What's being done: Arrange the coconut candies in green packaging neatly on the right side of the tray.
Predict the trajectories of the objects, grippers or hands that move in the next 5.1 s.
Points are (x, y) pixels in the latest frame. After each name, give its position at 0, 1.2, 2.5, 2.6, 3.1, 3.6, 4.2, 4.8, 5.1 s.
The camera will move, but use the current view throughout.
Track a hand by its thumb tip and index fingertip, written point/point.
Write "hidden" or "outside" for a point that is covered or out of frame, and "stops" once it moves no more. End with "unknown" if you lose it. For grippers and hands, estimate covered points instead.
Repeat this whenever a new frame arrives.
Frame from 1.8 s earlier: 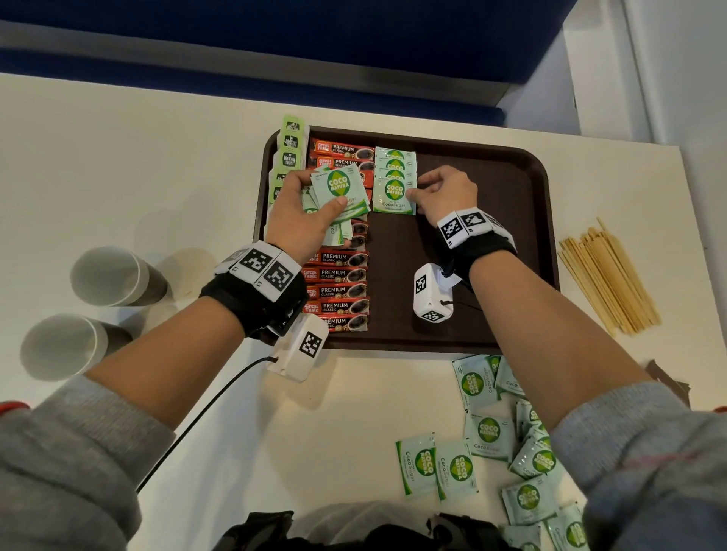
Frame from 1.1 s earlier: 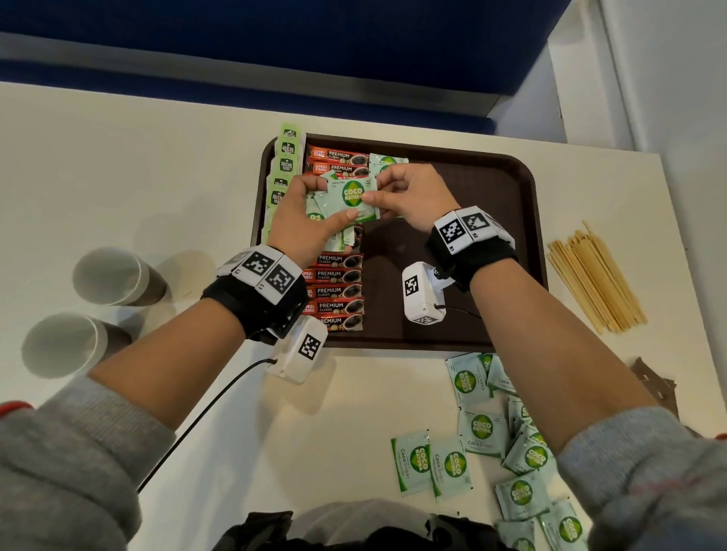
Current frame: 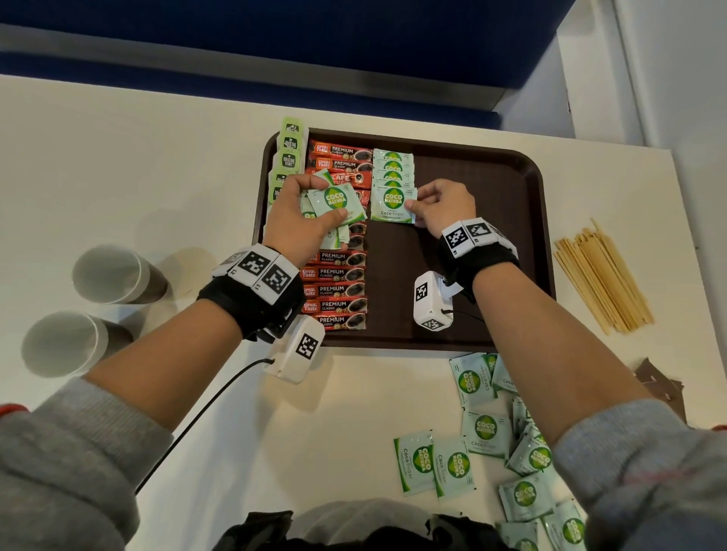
first bunch of green Coco Sugar sachets: (329, 216) (332, 220) (327, 219) (327, 219) (327, 220) (333, 222) (342, 244) (335, 234) (333, 234)
green Coco Sugar sachet: (337, 202) (353, 214) (394, 220) stops
green Coco Sugar sachet: hidden hidden hidden hidden hidden hidden (357, 210) (378, 214) (391, 226)
left hand: (349, 210)/(328, 186) (357, 214)/(333, 184) (348, 211)/(331, 188) (345, 211)/(328, 188) (348, 212)/(330, 188) (352, 218)/(338, 182) (362, 240)/(327, 179) (351, 215)/(342, 202) (347, 214)/(335, 198)
right hand: (405, 202)/(414, 198) (358, 198)/(365, 198) (401, 210)/(414, 202) (402, 209)/(415, 203) (400, 211)/(414, 203) (400, 195)/(416, 191) (357, 204)/(364, 194) (381, 206)/(386, 206) (396, 228)/(409, 221)

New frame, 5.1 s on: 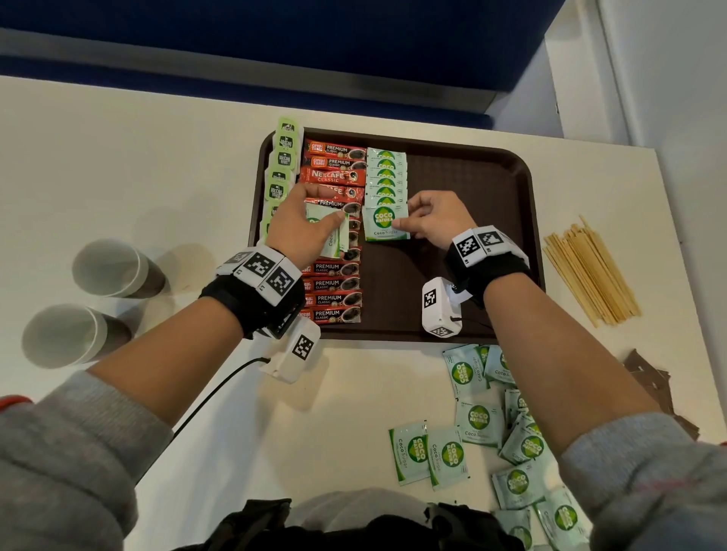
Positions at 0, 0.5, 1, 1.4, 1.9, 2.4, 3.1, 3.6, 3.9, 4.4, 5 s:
first bunch of green Coco Sugar sachets: (328, 229) (330, 232) (330, 234) (331, 234) (343, 244) hidden hidden hidden hidden hidden hidden
green Coco Sugar sachet: hidden hidden hidden hidden (345, 226) (356, 206) (361, 190) (368, 223) (391, 223) (386, 234) (385, 234)
left hand: (342, 210)/(330, 194) (344, 212)/(331, 195) (344, 214)/(332, 197) (346, 215)/(332, 198) (366, 237)/(331, 181) (351, 229)/(325, 194) (359, 212)/(357, 208) (353, 224)/(347, 226) (347, 220)/(346, 208) (348, 219)/(345, 210) (346, 230)/(341, 206)
right hand: (390, 224)/(402, 217) (389, 226)/(407, 218) (388, 223)/(407, 212) (390, 222)/(410, 211) (352, 203)/(359, 210) (377, 194)/(380, 194) (382, 201)/(383, 184) (364, 219)/(367, 210) (391, 225)/(398, 210) (389, 236)/(396, 216) (388, 239)/(400, 217)

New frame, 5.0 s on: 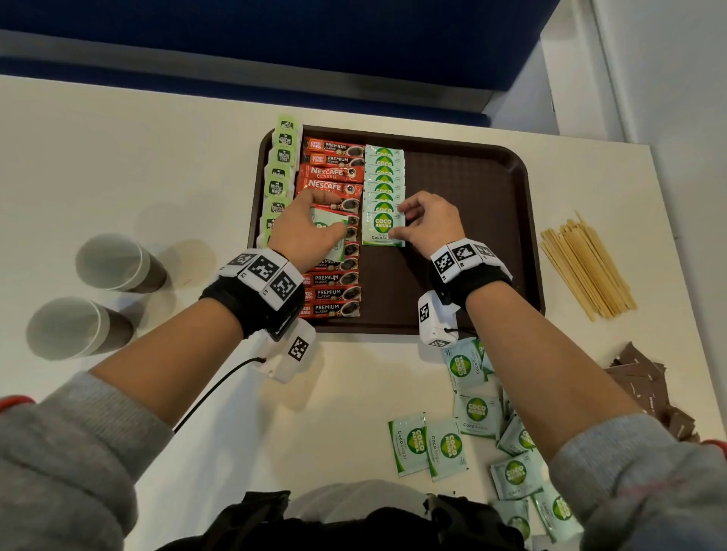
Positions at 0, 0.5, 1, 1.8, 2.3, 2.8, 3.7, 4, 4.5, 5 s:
green Coco Sugar sachet: (331, 233) (340, 231) (359, 240) (386, 238) (384, 237) (381, 229) stops
second bunch of green Coco Sugar sachets: (487, 440) (487, 440) (487, 440) (487, 440) (487, 440) (487, 440) (475, 446) (471, 438) (463, 423) (458, 417)
green Coco Sugar sachet: hidden hidden hidden hidden hidden (520, 546) outside (526, 550) (495, 504) (495, 500)
left hand: (345, 225)/(339, 201) (349, 244)/(334, 188) (364, 256)/(348, 190) (380, 269)/(380, 230) (380, 271)/(376, 233) (416, 339)/(417, 284) (445, 533)/(467, 441) (455, 497)/(455, 437) (455, 500)/(448, 431) (434, 465)/(434, 429)
right hand: (386, 234)/(398, 213) (381, 207)/(394, 199) (362, 232)/(364, 224) (400, 245)/(407, 226) (398, 244)/(404, 225) (432, 282)/(440, 259) (504, 538)/(543, 458) (492, 507)/(514, 444) (464, 476)/(493, 412) (459, 469)/(486, 426)

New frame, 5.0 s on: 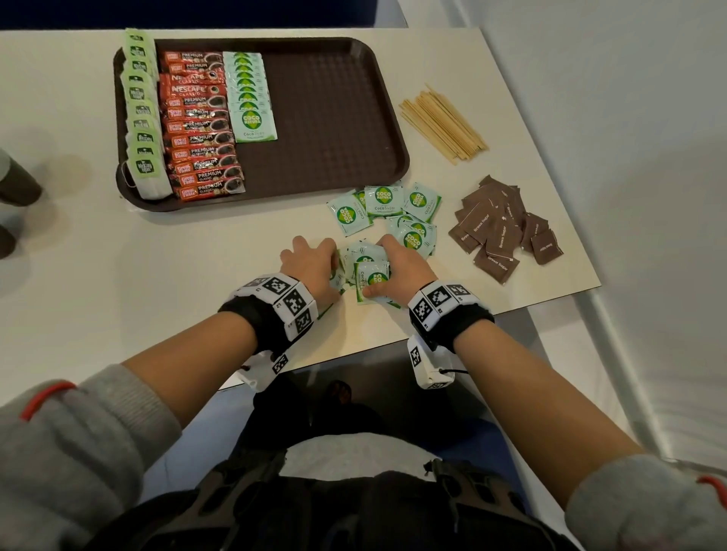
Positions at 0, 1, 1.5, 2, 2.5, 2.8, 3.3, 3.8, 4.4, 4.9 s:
second bunch of green Coco Sugar sachets: (361, 267) (293, 192) (236, 148) (236, 136) (234, 134) (234, 137) (208, 139) (206, 141) (211, 141) (216, 143)
green Coco Sugar sachet: (374, 281) (296, 169) (206, 99) (223, 79) (241, 78) (231, 74) (247, 100) (239, 111) (240, 110) (229, 92)
green Coco Sugar sachet: hidden (283, 168) (207, 116) (207, 103) (205, 91) (207, 95) (178, 101) (173, 101) (181, 105) (186, 106)
left hand: (338, 295)/(332, 267) (277, 199)/(265, 155) (234, 130)/(207, 104) (239, 138)/(205, 79) (226, 110)/(197, 79) (231, 117)/(198, 86) (203, 118)/(164, 93) (198, 119)/(158, 93) (203, 122)/(166, 97) (209, 122)/(171, 98)
right hand: (361, 294)/(378, 257) (293, 188)/(306, 170) (223, 140)/(242, 113) (239, 111)/(239, 91) (255, 106)/(253, 91) (251, 102)/(257, 92) (279, 111)/(272, 109) (271, 125)/(267, 120) (273, 126)/(271, 119) (246, 104)/(258, 107)

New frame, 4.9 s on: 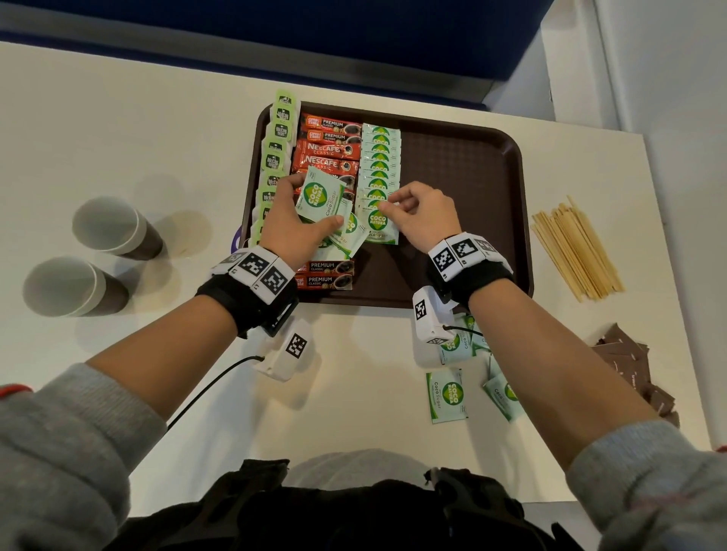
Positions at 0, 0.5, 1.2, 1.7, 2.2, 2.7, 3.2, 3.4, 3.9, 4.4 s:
second bunch of green Coco Sugar sachets: (333, 222) (326, 224) (320, 222) (322, 223) (325, 225) (335, 237) (334, 242) (329, 231) (321, 229) (322, 230)
green Coco Sugar sachet: (352, 231) (364, 229) (380, 238) (376, 237) (376, 239) (380, 249) stops
green Coco Sugar sachet: (319, 195) (318, 198) (310, 198) (312, 197) (318, 200) (340, 209) (373, 226) (387, 231) (386, 252) (378, 252)
green Coco Sugar sachet: hidden hidden hidden hidden hidden hidden (337, 227) (330, 217) (323, 216) (323, 216)
left hand: (338, 218)/(306, 182) (335, 215)/(309, 183) (326, 214)/(299, 185) (329, 214)/(301, 184) (332, 217)/(304, 185) (349, 230)/(329, 197) (357, 242)/(339, 203) (344, 227)/(321, 194) (335, 224)/(310, 192) (337, 225)/(312, 194)
right hand: (379, 202)/(389, 202) (365, 225)/(364, 210) (387, 230)/(391, 218) (386, 231)/(392, 218) (387, 229)/(393, 218) (351, 199)/(361, 186) (363, 216)/(365, 190) (376, 221)/(378, 201) (383, 246)/(394, 232) (377, 245)/(388, 229)

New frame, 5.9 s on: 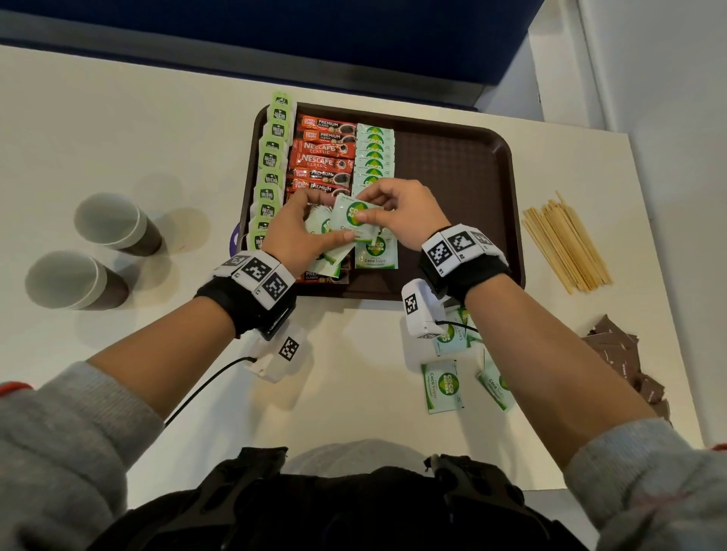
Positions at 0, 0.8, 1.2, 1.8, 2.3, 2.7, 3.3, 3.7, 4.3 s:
green Coco Sugar sachet: (356, 217) (375, 258) (374, 250) (374, 252) (375, 248) (373, 249) (372, 247) (377, 252) (377, 252)
green Coco Sugar sachet: hidden (321, 222) (321, 222) (321, 222) (321, 223) (320, 222) (320, 222) (326, 225) (358, 232)
left hand: (353, 235)/(330, 205) (341, 226)/(319, 198) (342, 224)/(319, 196) (341, 225)/(319, 197) (342, 225)/(319, 197) (341, 224)/(318, 197) (340, 225)/(317, 197) (349, 232)/(327, 200) (352, 227)/(344, 216)
right hand: (356, 216)/(358, 203) (372, 268)/(372, 229) (369, 260)/(373, 224) (371, 263)/(377, 234) (374, 257)/(378, 228) (372, 257)/(378, 227) (374, 255)/(379, 227) (361, 219)/(369, 215) (358, 221)/(359, 214)

